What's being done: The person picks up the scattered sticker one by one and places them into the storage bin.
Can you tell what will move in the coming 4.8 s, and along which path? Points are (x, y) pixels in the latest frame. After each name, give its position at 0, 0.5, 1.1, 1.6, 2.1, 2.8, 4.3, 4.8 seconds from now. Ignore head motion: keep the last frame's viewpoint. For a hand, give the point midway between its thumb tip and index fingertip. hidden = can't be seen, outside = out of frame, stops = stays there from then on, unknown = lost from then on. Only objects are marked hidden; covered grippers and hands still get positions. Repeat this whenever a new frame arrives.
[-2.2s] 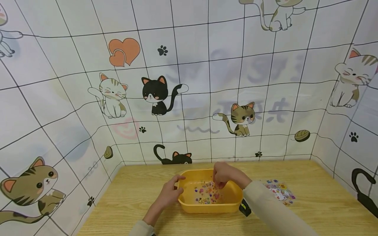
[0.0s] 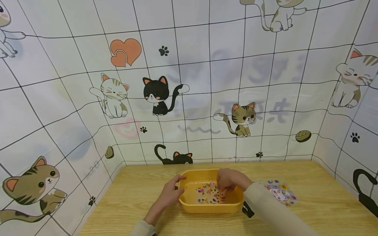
right hand: (222, 190) (223, 182) (247, 177) (267, 180) (280, 188) (281, 192) (282, 193) (284, 193)

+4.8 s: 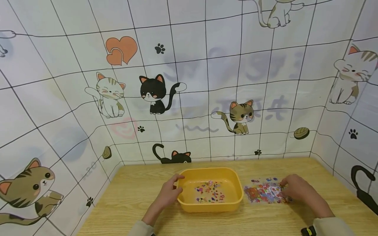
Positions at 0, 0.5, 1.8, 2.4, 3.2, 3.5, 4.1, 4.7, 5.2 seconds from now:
clear sticker sheet with brown bear and white bunny: (268, 193) (268, 193) (270, 191) (270, 187) (272, 179) (272, 175) (271, 168) (262, 167) (245, 169)
right hand: (283, 191) (282, 192) (289, 189) (290, 181) (293, 173) (295, 170) (295, 164) (285, 163) (265, 164)

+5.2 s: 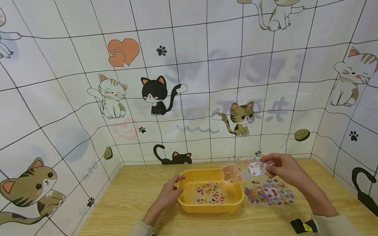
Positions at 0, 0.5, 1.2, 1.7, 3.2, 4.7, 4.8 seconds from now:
clear sticker sheet with brown bear and white bunny: (246, 170) (227, 173) (211, 177) (204, 181) (205, 189) (207, 192) (207, 192)
right hand: (266, 165) (245, 166) (224, 168) (214, 170) (221, 176) (226, 186) (226, 187)

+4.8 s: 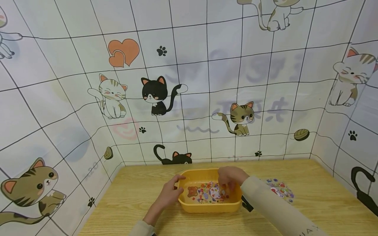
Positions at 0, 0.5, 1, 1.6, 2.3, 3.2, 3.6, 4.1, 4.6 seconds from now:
right hand: (226, 186) (226, 185) (227, 174) (245, 170) (266, 175) (287, 188) (288, 191) (286, 191) unknown

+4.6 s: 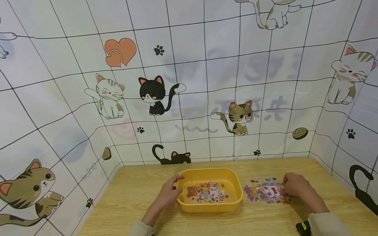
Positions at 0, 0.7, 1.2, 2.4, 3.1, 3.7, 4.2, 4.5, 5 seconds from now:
clear Hello Kitty sticker sheet: (267, 191) (267, 190) (268, 187) (270, 171) (265, 167) (252, 169) (236, 171) (226, 173) (215, 176)

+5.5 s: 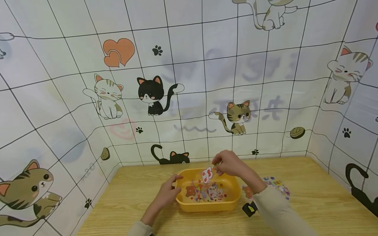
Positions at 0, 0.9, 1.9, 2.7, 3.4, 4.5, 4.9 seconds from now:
clear Hello Kitty sticker sheet: (205, 177) (202, 183) (203, 189) (205, 190) stops
right hand: (216, 168) (212, 170) (217, 176) (220, 181) (221, 185) stops

